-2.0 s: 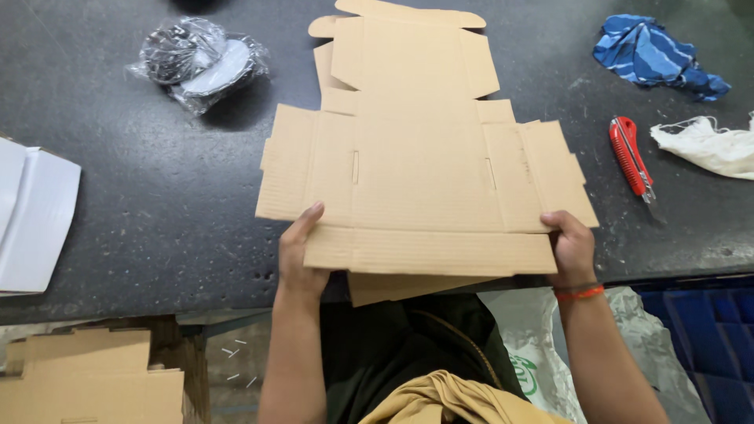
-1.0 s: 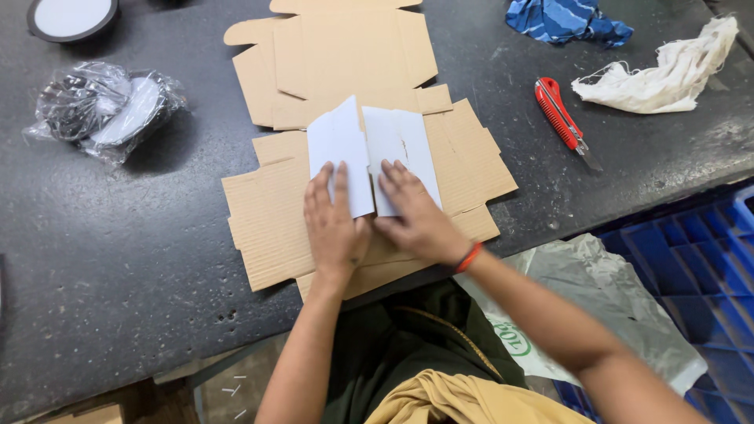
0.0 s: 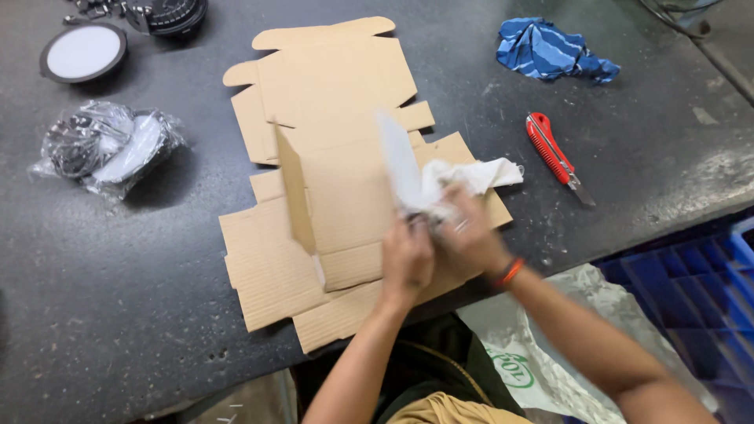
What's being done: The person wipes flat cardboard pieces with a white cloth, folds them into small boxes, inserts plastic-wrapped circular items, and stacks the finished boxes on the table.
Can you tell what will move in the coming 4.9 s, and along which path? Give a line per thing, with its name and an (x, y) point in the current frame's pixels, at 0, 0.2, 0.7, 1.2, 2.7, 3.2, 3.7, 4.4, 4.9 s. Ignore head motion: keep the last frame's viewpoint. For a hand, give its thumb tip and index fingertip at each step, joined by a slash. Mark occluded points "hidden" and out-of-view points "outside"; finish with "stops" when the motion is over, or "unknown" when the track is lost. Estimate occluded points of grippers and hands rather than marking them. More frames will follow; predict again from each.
white and brown folding cardboard box: (351, 194) (337, 197) (343, 192) (362, 195) (362, 195) (362, 195) (362, 195) (365, 199) (316, 212)
white cloth: (459, 183) (426, 179) (419, 64) (452, 97) (323, 307) (495, 331) (517, 208) stops
left hand: (432, 217)/(414, 200) (373, 208)/(391, 215) (359, 207)/(397, 218) (382, 236)/(364, 216) (304, 291)/(317, 233) (443, 374)/(453, 328) (272, 277)/(248, 245) (277, 208)/(279, 194) (237, 264)/(259, 241)
right hand: (448, 216)/(444, 193) (393, 231)/(387, 212) (397, 97)/(399, 94) (407, 120)/(414, 118) (345, 360)/(326, 306) (506, 322)/(508, 314) (572, 176)/(565, 179) (390, 291)/(384, 267) (366, 287)/(355, 262)

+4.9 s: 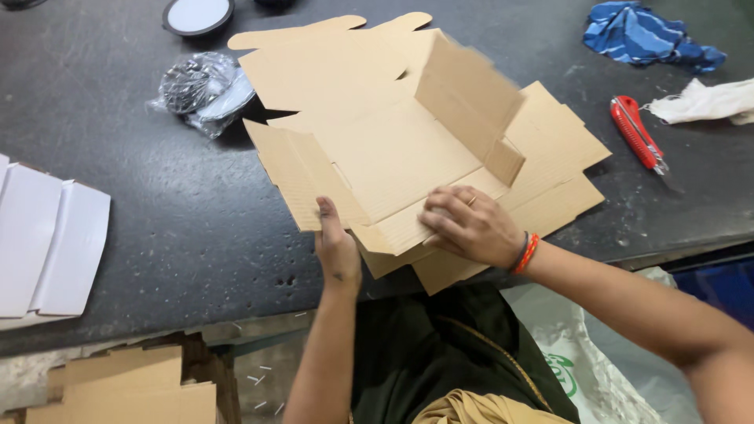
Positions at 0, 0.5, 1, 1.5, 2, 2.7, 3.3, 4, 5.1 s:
white and brown folding cardboard box: (395, 159) (387, 169) (414, 183) (417, 194) (426, 207) (446, 203) (431, 199) (424, 208) (407, 195)
left hand: (316, 199)/(331, 189) (305, 214)/(324, 202) (380, 224)/(353, 193) (356, 238)/(347, 208) (356, 234)/(350, 208) (395, 247)/(388, 201) (371, 194)/(353, 165) (514, 264)/(474, 261) (520, 222)/(487, 211)
right hand: (431, 239)/(426, 211) (433, 235)/(431, 215) (426, 246)/(436, 238) (329, 122)/(337, 128) (366, 141)/(383, 143) (406, 185)/(402, 184) (520, 158)/(529, 155) (479, 180)/(485, 170) (461, 174)/(481, 139)

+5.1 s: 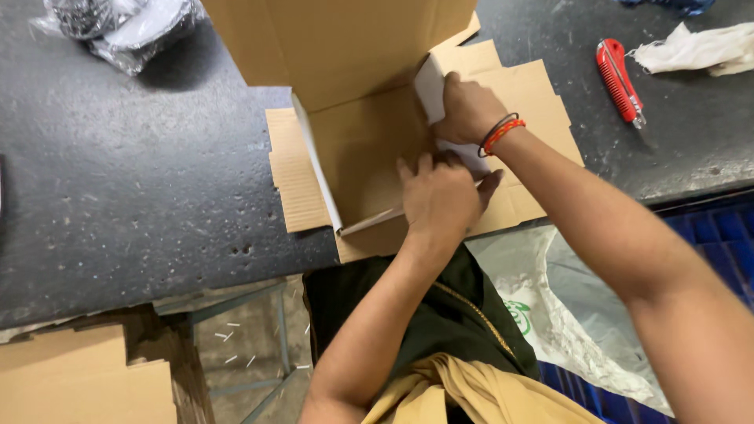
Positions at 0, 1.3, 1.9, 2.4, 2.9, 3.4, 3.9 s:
white and brown folding cardboard box: (375, 147) (391, 136) (394, 130) (395, 129) (403, 163) (409, 119) (401, 39)
plastic-wrapped round light: (88, 12) (158, 64) (388, 140) (388, 140) hidden hidden hidden
left hand: (495, 177)/(460, 166) (196, 84)/(140, 76) (296, 62)/(242, 6) (300, 41)/(337, 33) (386, 264)/(341, 201) (295, 126)/(290, 182) (257, 26)/(256, 65)
right hand: (433, 124)/(455, 83) (469, 97)/(464, 113) outside outside (461, 261)/(472, 186) (549, 119)/(556, 120) outside

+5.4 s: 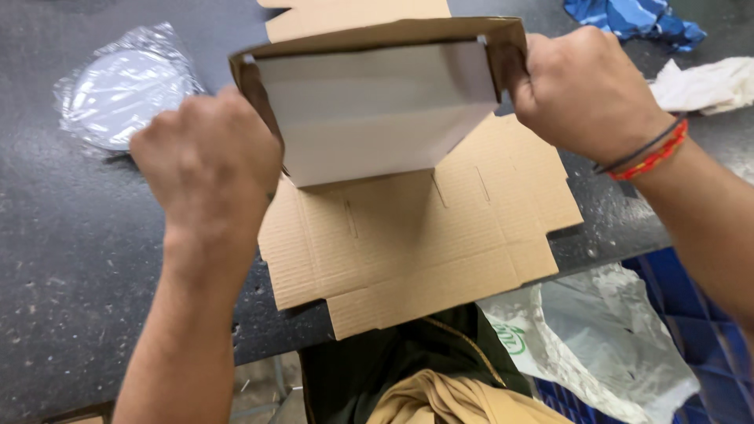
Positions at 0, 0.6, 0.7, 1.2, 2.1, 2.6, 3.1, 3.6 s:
white and brown folding cardboard box: (377, 106) (361, 112) (357, 111) (351, 109) (371, 119) (410, 108) (430, 147) outside
left hand: (228, 105)/(237, 146) (234, 87)/(218, 166) (224, 87)/(213, 166) (217, 93)/(213, 158) (330, 148)/(268, 43) (345, 149)/(323, 119) (390, 151)/(442, 146) outside
right hand: (506, 61)/(533, 75) (497, 93)/(482, 101) (494, 94)/(492, 100) (492, 104)/(496, 114) (468, 113)/(483, 37) (466, 121)/(472, 99) (562, 154)/(533, 145) (533, 152)/(513, 156)

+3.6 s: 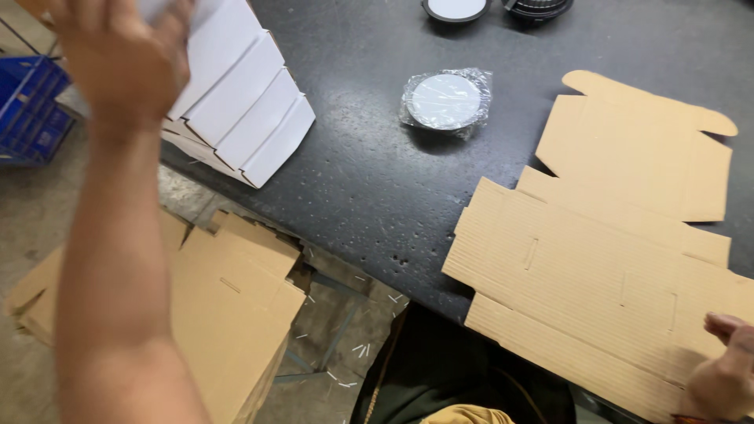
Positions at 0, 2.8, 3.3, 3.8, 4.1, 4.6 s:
white and brown folding cardboard box: (165, 12) (131, 30) hidden hidden hidden hidden
white and brown folding cardboard box: (601, 277) (601, 277) (601, 277) (609, 287) (618, 277) (616, 264)
left hand: (168, 19)/(159, 3) outside unknown

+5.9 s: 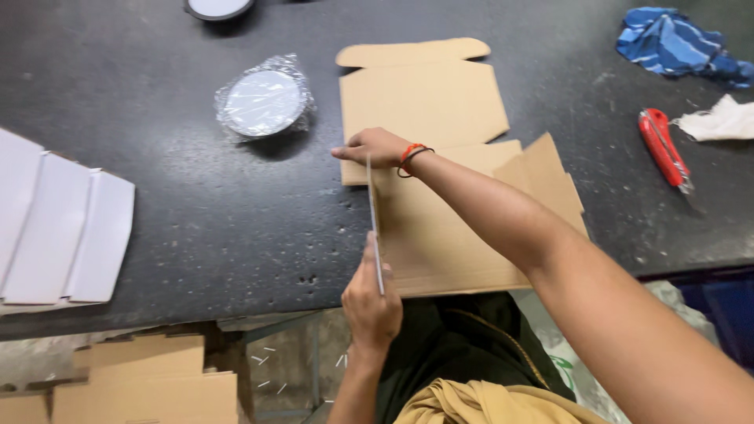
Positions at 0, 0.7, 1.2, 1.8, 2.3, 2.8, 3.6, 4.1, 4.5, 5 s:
white and brown folding cardboard box: (442, 218) (453, 203) (460, 211) (456, 206) (448, 215) (435, 207) (427, 192) (441, 184) (441, 184) (443, 176)
plastic-wrapped round light: (263, 101) (263, 101) (263, 101) (263, 101) (263, 101) (263, 101) (263, 101) (263, 103) (232, 86) (424, 175)
left hand: (383, 264)/(371, 230) (383, 237)/(378, 203) (408, 224)/(390, 198) (446, 219)/(421, 190) (516, 296)/(472, 274) (522, 273)/(472, 262) (538, 237)/(501, 224) (320, 133)/(295, 99) (229, 83)/(211, 57) (407, 118)/(386, 103)
right hand: (335, 150)/(353, 151) (389, 186)/(393, 170) (453, 191)/(442, 180) (524, 176)/(550, 156) (512, 169)/(527, 167) (559, 158)/(563, 134) (489, 178)/(506, 153) (529, 144)/(524, 163) (526, 155)/(520, 171) (545, 86)/(543, 75)

